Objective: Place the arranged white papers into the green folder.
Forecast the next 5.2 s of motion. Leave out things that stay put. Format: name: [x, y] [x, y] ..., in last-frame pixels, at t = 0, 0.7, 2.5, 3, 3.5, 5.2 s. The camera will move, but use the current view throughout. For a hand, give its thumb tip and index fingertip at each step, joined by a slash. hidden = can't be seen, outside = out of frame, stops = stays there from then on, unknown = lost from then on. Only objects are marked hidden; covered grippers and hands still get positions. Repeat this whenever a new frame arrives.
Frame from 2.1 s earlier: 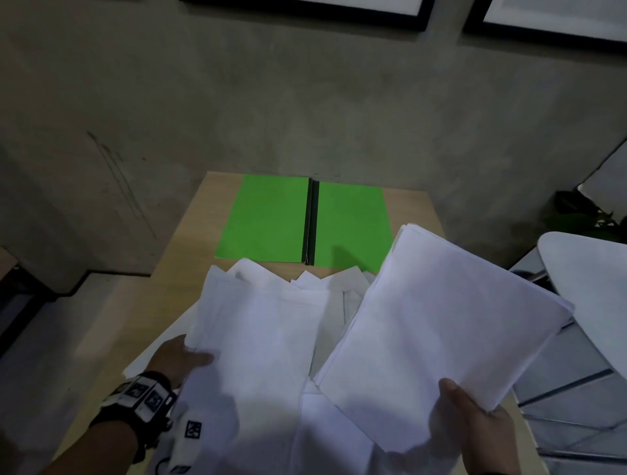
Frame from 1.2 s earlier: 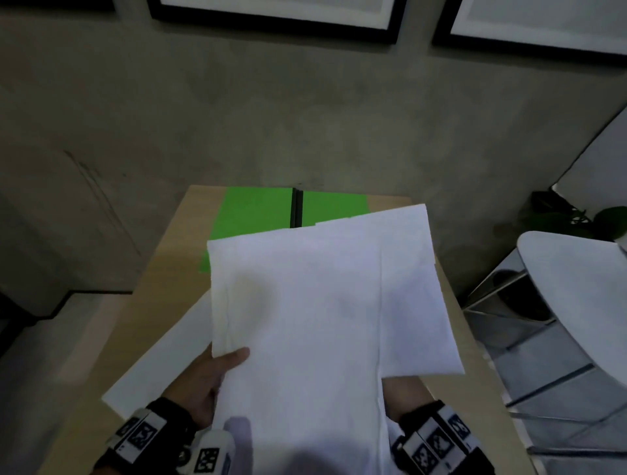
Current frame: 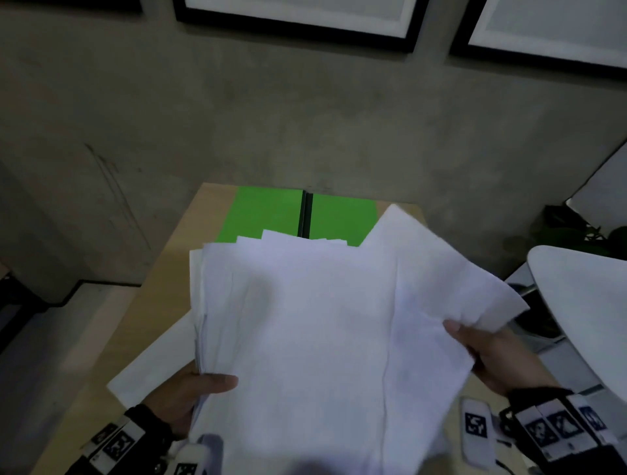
stack of white papers: [304, 353] [305, 339] hidden hidden [150, 362] [295, 324]
loose pile of white sheets: [157, 364] [157, 364] [157, 364] [323, 321] [316, 351] [297, 352]
left hand: [239, 393]/[253, 360] [275, 373]/[283, 347] unknown
right hand: [447, 318]/[438, 301] [333, 342]/[344, 309] [342, 395]/[383, 359] [393, 339]/[394, 334] [321, 362]/[307, 324] [334, 325]/[334, 302]

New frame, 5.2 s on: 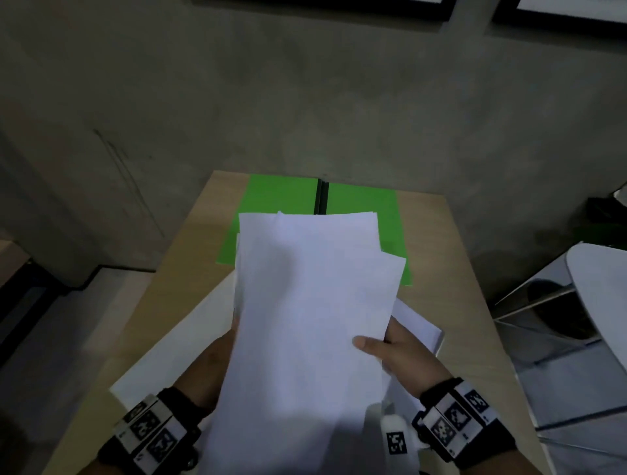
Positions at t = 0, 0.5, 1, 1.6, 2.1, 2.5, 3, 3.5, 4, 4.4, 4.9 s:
stack of white papers: [309, 333] [326, 311] [323, 308] [324, 316] [340, 323] [451, 286] hidden hidden hidden hidden hidden
loose pile of white sheets: [186, 348] [186, 348] [186, 348] [186, 348] [186, 348] [270, 376] hidden hidden hidden hidden hidden
right hand: [353, 337]/[352, 310] [362, 333]/[378, 312] [451, 259]/[416, 296] [364, 326]/[364, 310] [366, 353]/[368, 351] [455, 338]/[455, 339] unknown

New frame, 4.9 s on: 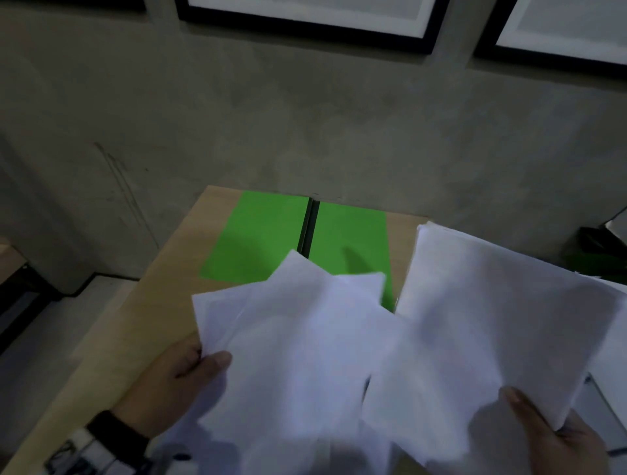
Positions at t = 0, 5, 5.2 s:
stack of white papers: hidden [119, 389] [163, 377]
loose pile of white sheets: hidden [353, 401] [363, 360]

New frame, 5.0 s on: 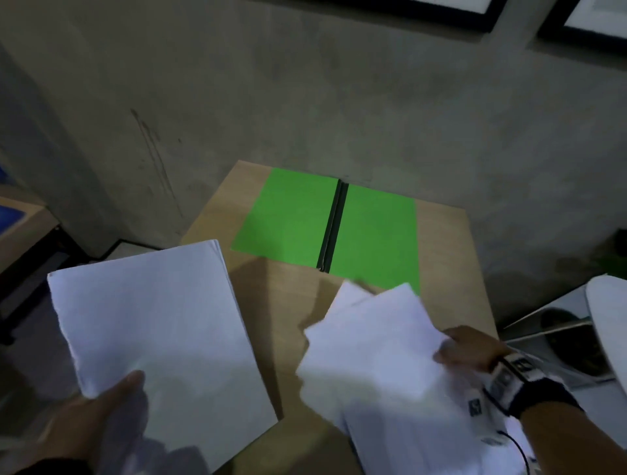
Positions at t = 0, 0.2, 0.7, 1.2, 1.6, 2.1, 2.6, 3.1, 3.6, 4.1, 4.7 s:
stack of white papers: [162, 348] [204, 340] [322, 351] [355, 293] [349, 304] [337, 311] [327, 318] [360, 306] [351, 308] [349, 317] [331, 320]
loose pile of white sheets: [392, 377] [415, 337] hidden hidden hidden hidden hidden hidden hidden hidden hidden
left hand: [145, 378]/[134, 392] [184, 355]/[172, 375] [277, 341]/[280, 348] [306, 323]/[306, 280] [289, 272]/[300, 262] [285, 242]/[286, 242] [322, 306]/[305, 276] [275, 306]/[269, 291] [269, 293]/[266, 276] [269, 308]/[269, 298] [296, 281]/[250, 241]
right hand: [432, 363]/[432, 357] [470, 353]/[452, 334] [355, 361]/[352, 347] [378, 336]/[391, 307] [451, 304]/[415, 299] [421, 259]/[419, 264] [369, 298]/[394, 298] [436, 350]/[435, 343] [423, 340]/[427, 333] [414, 336]/[472, 312] [405, 313]/[394, 302]

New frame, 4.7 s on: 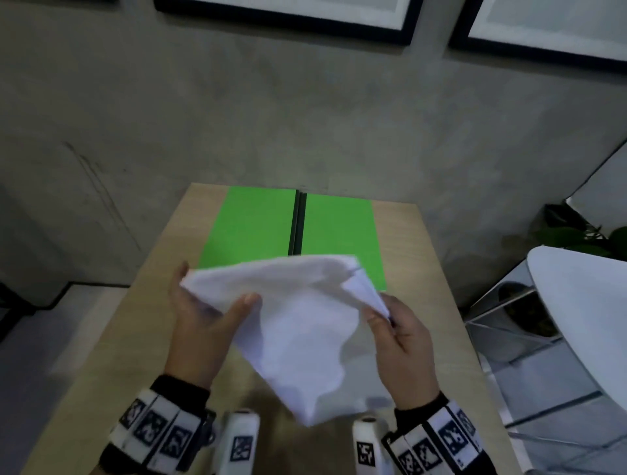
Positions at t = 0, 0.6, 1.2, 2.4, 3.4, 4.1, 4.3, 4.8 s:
stack of white papers: [299, 328] [313, 316] [310, 342] [305, 325] [301, 319] [300, 320] [298, 313] [307, 295]
left hand: [260, 296]/[209, 263] [268, 277]/[248, 239] [253, 265]/[237, 297] [250, 322]/[244, 300] [244, 316]/[236, 292] [254, 319]/[256, 301] [264, 303]/[244, 281] [241, 295]/[247, 286]
right hand: [366, 310]/[356, 300] [446, 277]/[401, 274] [402, 246]/[376, 302] [388, 308]/[402, 285] [411, 310]/[391, 304] [369, 293]/[366, 284] [376, 293]/[365, 282] [369, 299]/[387, 268]

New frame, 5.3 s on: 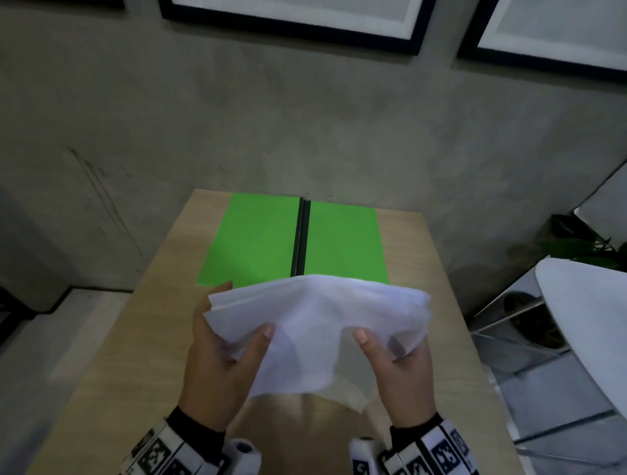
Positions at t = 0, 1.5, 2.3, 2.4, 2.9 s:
stack of white papers: [315, 333] [313, 353] [314, 354] [315, 353] [321, 327]
left hand: [271, 334]/[240, 292] [274, 349]/[270, 336] [277, 351]/[273, 327] [277, 339]/[272, 327] [266, 321]/[277, 307]
right hand: [355, 331]/[375, 306] [403, 337]/[407, 336] [389, 340]/[386, 339] [390, 340]/[395, 325] [379, 337]/[386, 309]

